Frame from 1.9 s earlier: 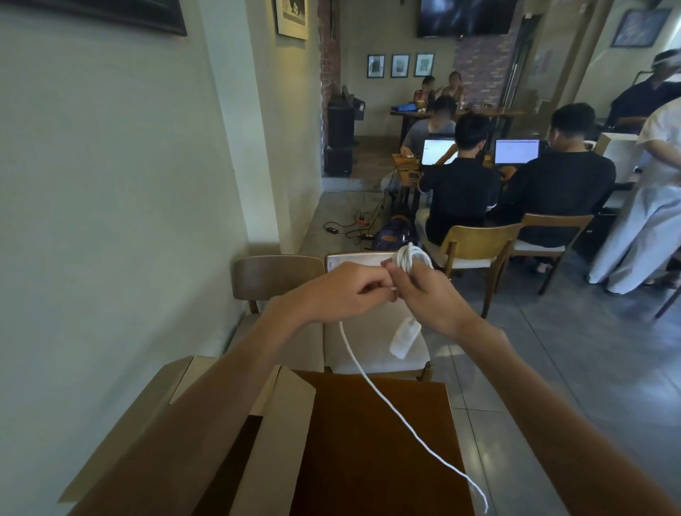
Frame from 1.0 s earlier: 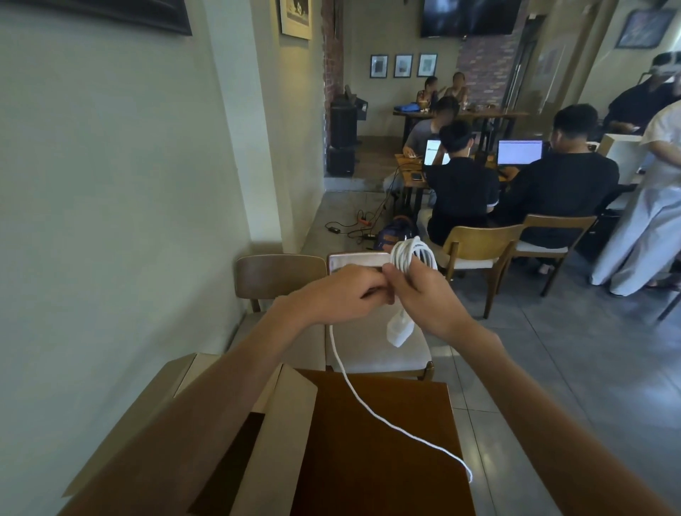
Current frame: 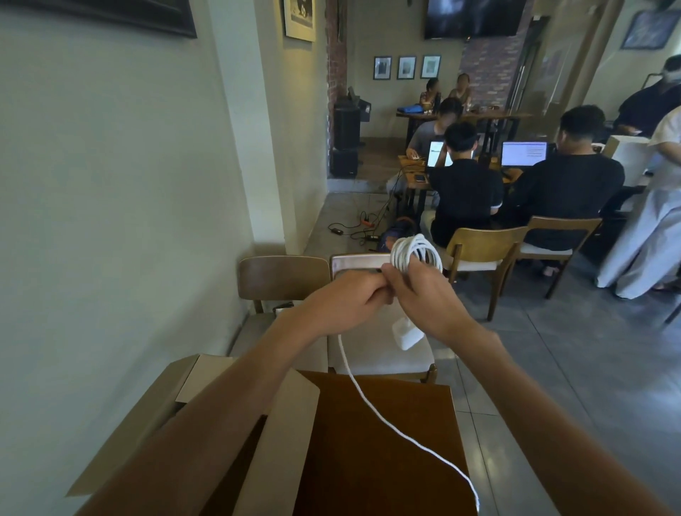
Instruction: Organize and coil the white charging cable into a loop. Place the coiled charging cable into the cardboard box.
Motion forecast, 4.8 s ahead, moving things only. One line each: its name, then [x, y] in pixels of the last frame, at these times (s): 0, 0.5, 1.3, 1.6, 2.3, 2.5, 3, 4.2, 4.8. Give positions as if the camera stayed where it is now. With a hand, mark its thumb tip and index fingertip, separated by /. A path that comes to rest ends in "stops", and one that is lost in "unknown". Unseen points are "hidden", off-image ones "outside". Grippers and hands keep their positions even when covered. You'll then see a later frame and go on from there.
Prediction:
white charging cable with plug: [415, 252] [402, 276] [421, 262] [410, 267] [428, 261] [416, 283] [434, 264] [386, 302] [318, 293]
left hand: [391, 288]/[394, 296] [375, 254]/[373, 265] [384, 264]/[381, 278] [379, 250]/[377, 261] [404, 283]/[394, 292] [389, 263]/[384, 269] [403, 298]/[407, 306] [389, 287]/[398, 292] [312, 280]/[324, 282]
right hand: [386, 265]/[394, 287] [390, 289]/[400, 305] [406, 253]/[397, 292] [408, 247]/[415, 289] [405, 262]/[408, 298] [394, 293]/[399, 312] [424, 258]/[402, 246] [379, 274]/[381, 301] [319, 363]/[321, 348]

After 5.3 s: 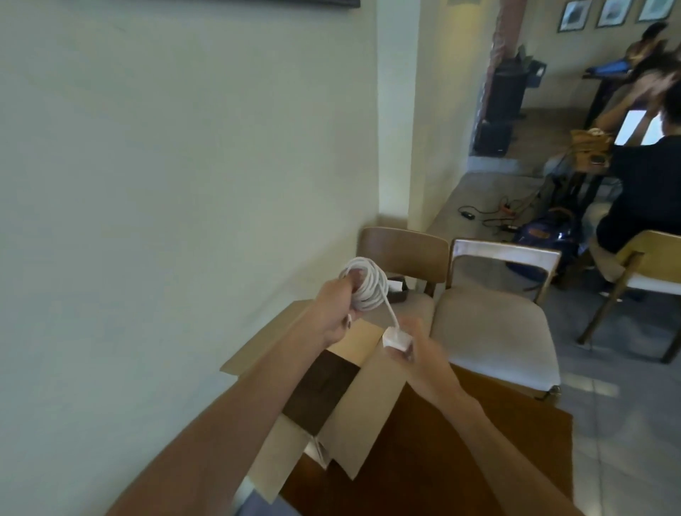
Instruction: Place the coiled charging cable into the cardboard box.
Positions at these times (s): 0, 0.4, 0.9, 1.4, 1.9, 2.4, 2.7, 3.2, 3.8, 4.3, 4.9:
white charging cable with plug: [367, 285] [363, 307] [379, 323] [351, 340] [337, 346] [310, 359] [295, 360] [292, 372] hidden hidden [306, 387]
left hand: [357, 274]/[374, 278] [356, 294]/[366, 304] [375, 306]/[377, 316] [345, 327]/[348, 327] [324, 327]/[320, 307] [301, 350]/[317, 359] [289, 344]/[298, 360] [296, 362]/[302, 368] [305, 353]/[313, 363] [304, 386]/[310, 377] [298, 388]/[298, 386]
right hand: [386, 348]/[393, 328] [379, 321]/[382, 306] [387, 314]/[375, 311] [345, 341]/[347, 326] [329, 333]/[322, 339] [299, 357]/[310, 353] [278, 378]/[292, 358] [280, 390]/[291, 364] [303, 392]/[309, 360] [308, 400]/[309, 377] [310, 394]/[312, 387]

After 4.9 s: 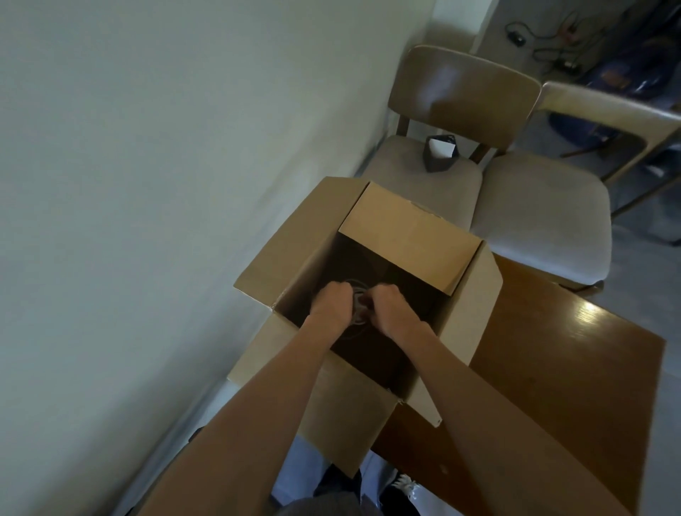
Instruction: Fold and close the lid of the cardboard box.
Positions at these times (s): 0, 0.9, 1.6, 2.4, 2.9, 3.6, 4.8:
white charging cable with plug: [360, 306] [353, 322] hidden hidden hidden hidden hidden
brown cardboard box: [367, 314] [367, 314] [402, 317] [379, 287] [383, 295] [389, 296] [379, 286]
left hand: [349, 307]/[347, 304] [323, 285]/[336, 275] [263, 307]/[255, 288] [289, 282]/[244, 259] [284, 240]/[295, 245] [403, 290]/[389, 249] [355, 266]/[371, 249]
right hand: [364, 314]/[364, 302] [354, 301]/[347, 291] [298, 421]/[300, 321] [390, 336]/[408, 258] [374, 341]/[393, 257] [429, 324]/[499, 282] [381, 291]/[395, 246]

